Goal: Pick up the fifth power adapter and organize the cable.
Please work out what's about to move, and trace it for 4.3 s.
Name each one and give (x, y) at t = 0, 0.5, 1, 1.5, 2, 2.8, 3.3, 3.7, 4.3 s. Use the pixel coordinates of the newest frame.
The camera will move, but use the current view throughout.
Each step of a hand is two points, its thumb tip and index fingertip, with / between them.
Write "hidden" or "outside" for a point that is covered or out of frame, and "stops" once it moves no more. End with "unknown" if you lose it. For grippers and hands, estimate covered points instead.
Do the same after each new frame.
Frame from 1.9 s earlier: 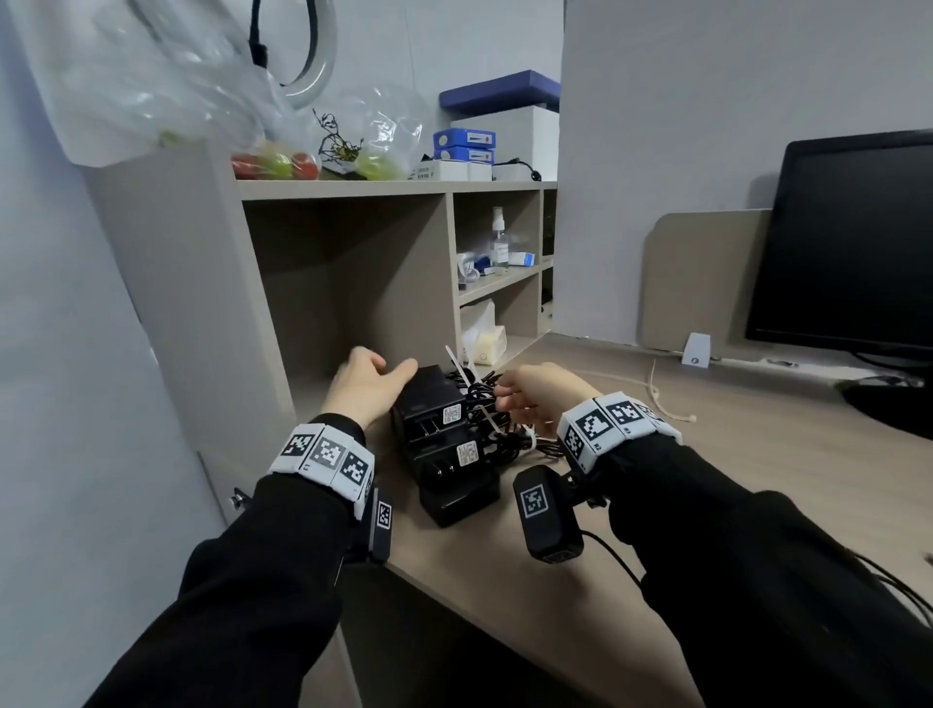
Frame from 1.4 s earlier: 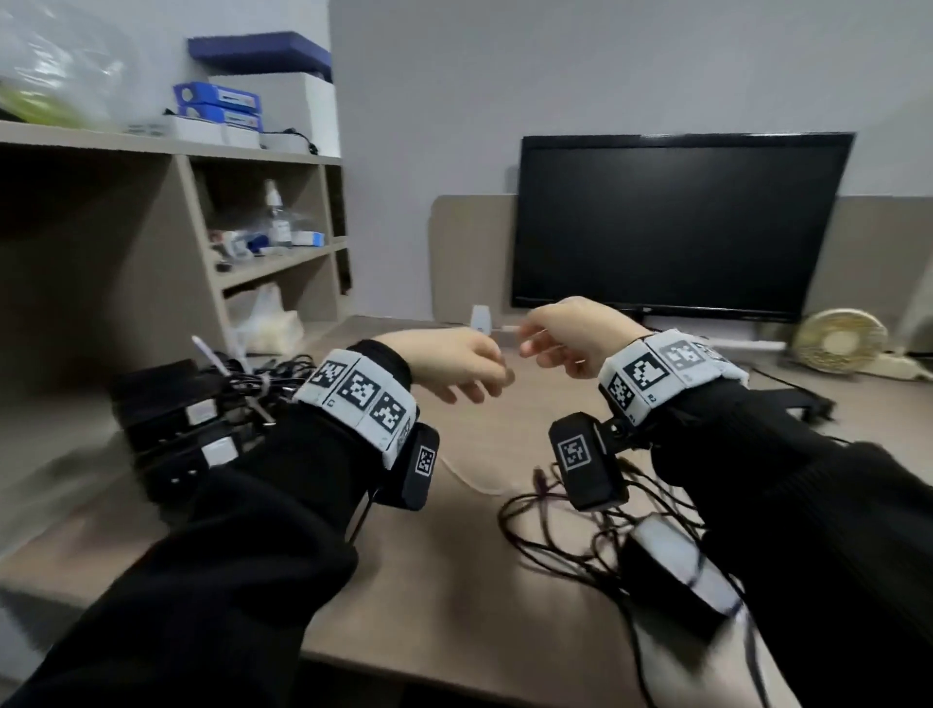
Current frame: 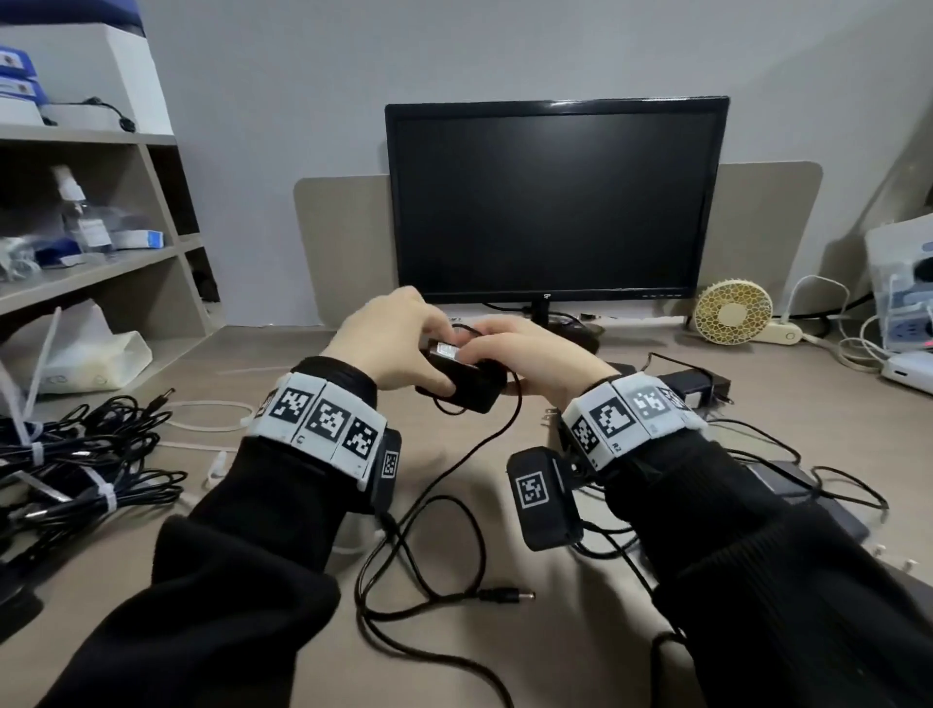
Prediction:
black power adapter with cable: (466, 380) (464, 335) (393, 422) (445, 382) (496, 366) (511, 395) (506, 384) (503, 386) (494, 393)
left hand: (458, 389)/(457, 350) (382, 307)/(392, 308) (391, 312)/(418, 315) (433, 292)/(427, 287) (362, 297)/(373, 311) (333, 225)/(371, 230) (432, 302)/(426, 285) (435, 260)/(434, 275) (460, 267)/(422, 265)
right hand: (456, 355)/(448, 353) (473, 315)/(453, 311) (413, 336)/(396, 332) (447, 278)/(432, 291) (522, 259)/(509, 251) (432, 309)/(451, 341) (452, 277)/(463, 307) (433, 302)/(452, 311) (424, 302)/(438, 333)

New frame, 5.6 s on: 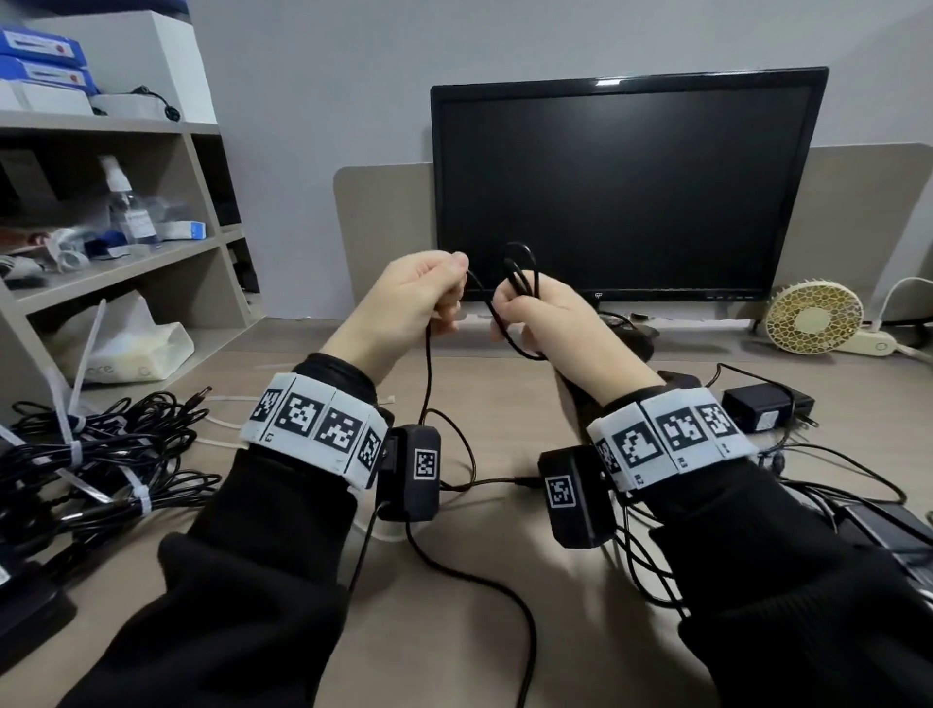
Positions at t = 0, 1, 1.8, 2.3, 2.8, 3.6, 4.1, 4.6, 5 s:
black power adapter with cable: (577, 406) (545, 403) (565, 381) (533, 413) (537, 422) (533, 420) (536, 418) (509, 434) (524, 430)
white zip tie: hidden (361, 357) hidden hidden hidden (366, 347) (406, 399) (561, 208) (571, 288)
left hand: (466, 258)/(450, 295) (531, 346)/(529, 358) (464, 342)/(468, 353) (472, 256)/(476, 263) (521, 275)/(511, 255) (399, 406)/(387, 405) (433, 362)/(432, 354) (452, 285)/(451, 268) (447, 294)/(465, 285)
right hand: (497, 305)/(498, 321) (549, 263)/(555, 275) (595, 243)/(587, 235) (475, 320)/(470, 310) (471, 311)/(464, 327) (488, 288)/(483, 306) (487, 293)/(479, 307) (467, 308)/(472, 306) (482, 302)/(473, 302)

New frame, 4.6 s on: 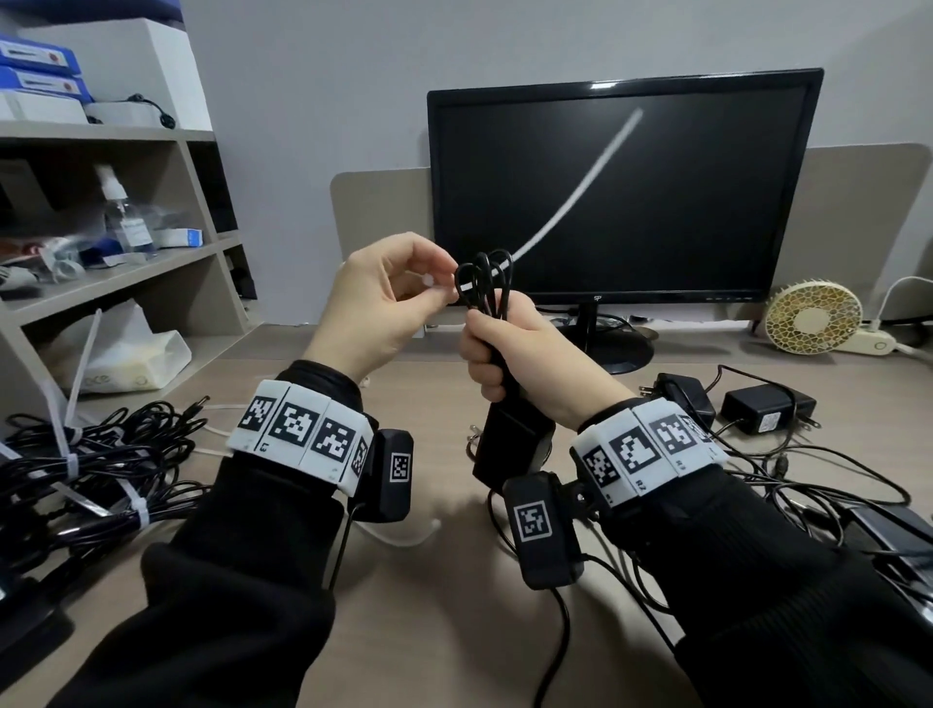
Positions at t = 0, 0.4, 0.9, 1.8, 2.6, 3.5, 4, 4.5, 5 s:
black power adapter with cable: (512, 441) (527, 437) (551, 427) (558, 414) (562, 423) (543, 416) (541, 414) (545, 414) (555, 415)
white zip tie: (561, 213) (572, 293) (548, 270) (625, 229) (485, 325) (541, 251) (514, 283) (511, 283) (504, 297)
left hand: (453, 291)/(451, 274) (447, 301)/(465, 291) (507, 307)/(532, 274) (499, 313)/(506, 314) (505, 269)/(508, 279) (483, 284)/(482, 259) (484, 289)/(483, 265) (473, 295)/(478, 264) (477, 308)/(484, 291)
right hand: (467, 314)/(473, 312) (482, 308)/(473, 309) (483, 294)/(472, 317) (544, 278)/(550, 269) (496, 306)/(488, 325) (560, 230)/(538, 267) (524, 248)/(543, 281) (527, 248)/(545, 282) (508, 259)/(529, 288)

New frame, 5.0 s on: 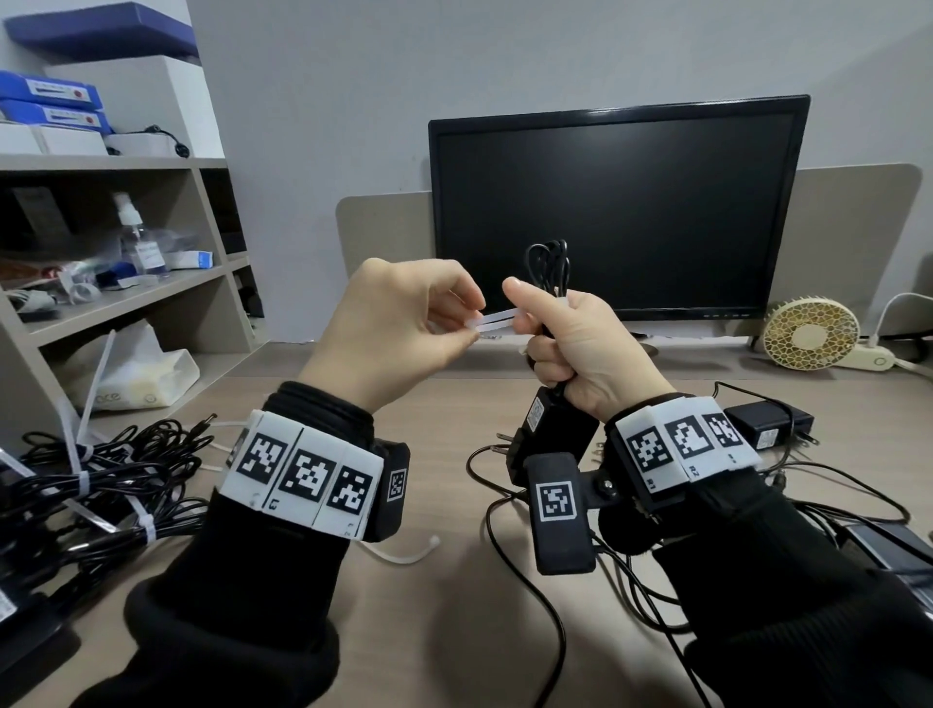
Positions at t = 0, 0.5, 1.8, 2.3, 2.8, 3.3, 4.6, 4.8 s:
black power adapter with cable: (550, 432) (547, 432) (542, 442) (521, 456) (547, 439) (539, 438) (499, 427) (367, 448)
white zip tie: (499, 318) (503, 318) (542, 311) (538, 304) (534, 297) (556, 305) (404, 284) (274, 253)
left hand: (473, 330)/(479, 313) (468, 328)/(477, 312) (490, 322)/(476, 298) (508, 323)/(485, 299) (484, 314)/(455, 293) (464, 325)/(438, 305) (387, 316)/(317, 251) (345, 395)/(292, 303)
right hand: (503, 281)/(524, 310) (514, 290)/(539, 310) (487, 281)/(517, 315) (500, 288)/(488, 330) (493, 301)/(499, 316) (503, 305)/(530, 323) (454, 239)/(481, 277) (348, 223)/(364, 260)

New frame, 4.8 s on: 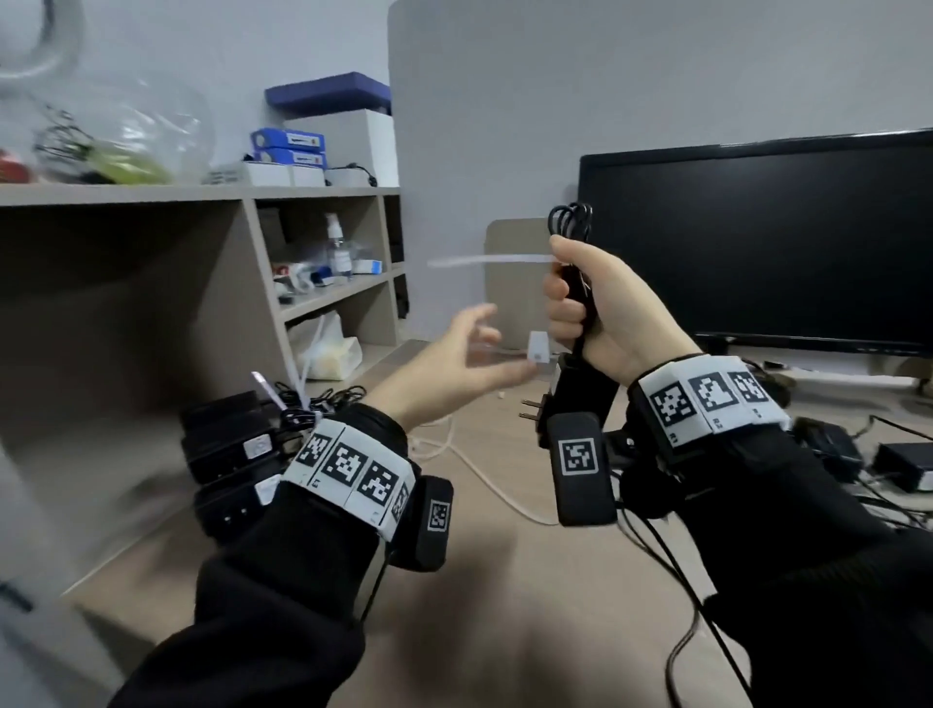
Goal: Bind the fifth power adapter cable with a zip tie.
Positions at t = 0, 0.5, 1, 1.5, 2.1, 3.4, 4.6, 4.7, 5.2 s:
black power adapter with cable: (577, 397) (272, 371) (196, 391) (202, 408) (207, 409) hidden hidden hidden hidden
white zip tie: (499, 260) (349, 242) (270, 392) (270, 394) (270, 394) hidden hidden hidden hidden
black power adapter with cable: hidden hidden hidden hidden (772, 465) (754, 423) (617, 410) (614, 412) (682, 382)
left hand: (537, 368)/(484, 299) (281, 362)/(257, 330) (204, 378)/(181, 365) (214, 377)/(189, 374) (471, 366)/(465, 373) (709, 429)/(712, 403) (624, 311)/(621, 319) (626, 307)/(623, 315) (705, 416)/(667, 378)
right hand: (550, 240)/(563, 268) (369, 275)/(361, 292) (295, 369)/(283, 370) (334, 382)/(322, 384) (492, 375)/(490, 383) (756, 406)/(736, 402) (600, 381)/(595, 352) (599, 370)/(589, 352) (698, 324)/(671, 307)

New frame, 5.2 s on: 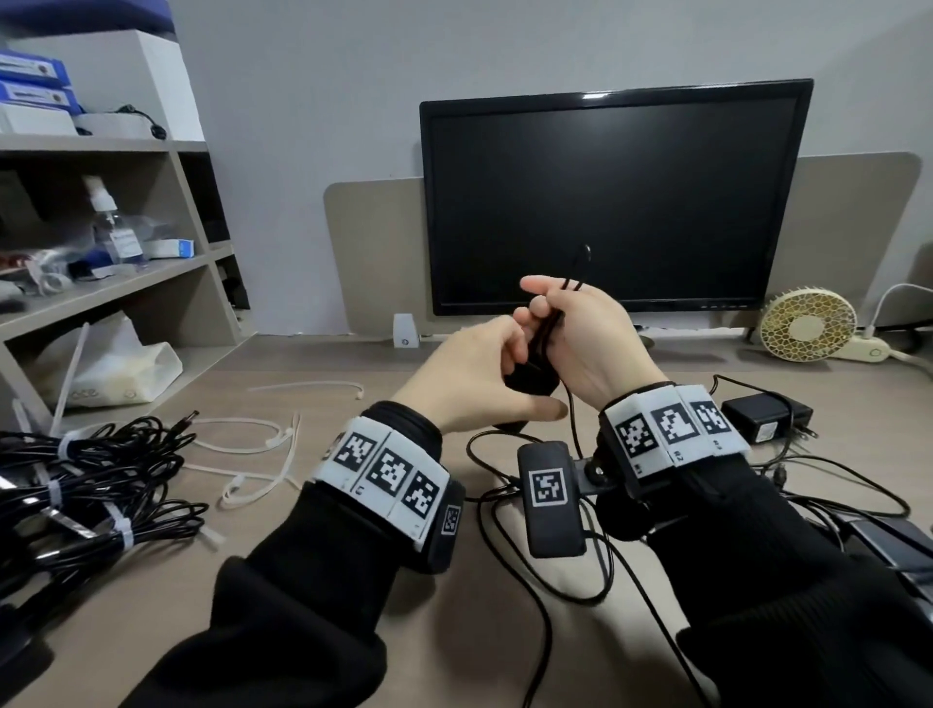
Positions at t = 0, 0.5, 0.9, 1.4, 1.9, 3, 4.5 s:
black power adapter with cable: (531, 377) (527, 344) (521, 327) (551, 334) (544, 415) (576, 399) (513, 439)
left hand: (561, 409)/(520, 368) (584, 388)/(574, 419) (548, 360)/(549, 378) (515, 381)/(515, 372) (455, 279)/(450, 291) (455, 317)/(455, 351) (491, 317)/(472, 311)
right hand: (550, 300)/(520, 283) (568, 274)/(561, 255) (578, 261)/(575, 247) (626, 263)/(631, 240) (485, 307)/(476, 319) (580, 223)/(600, 289) (459, 322)/(458, 350)

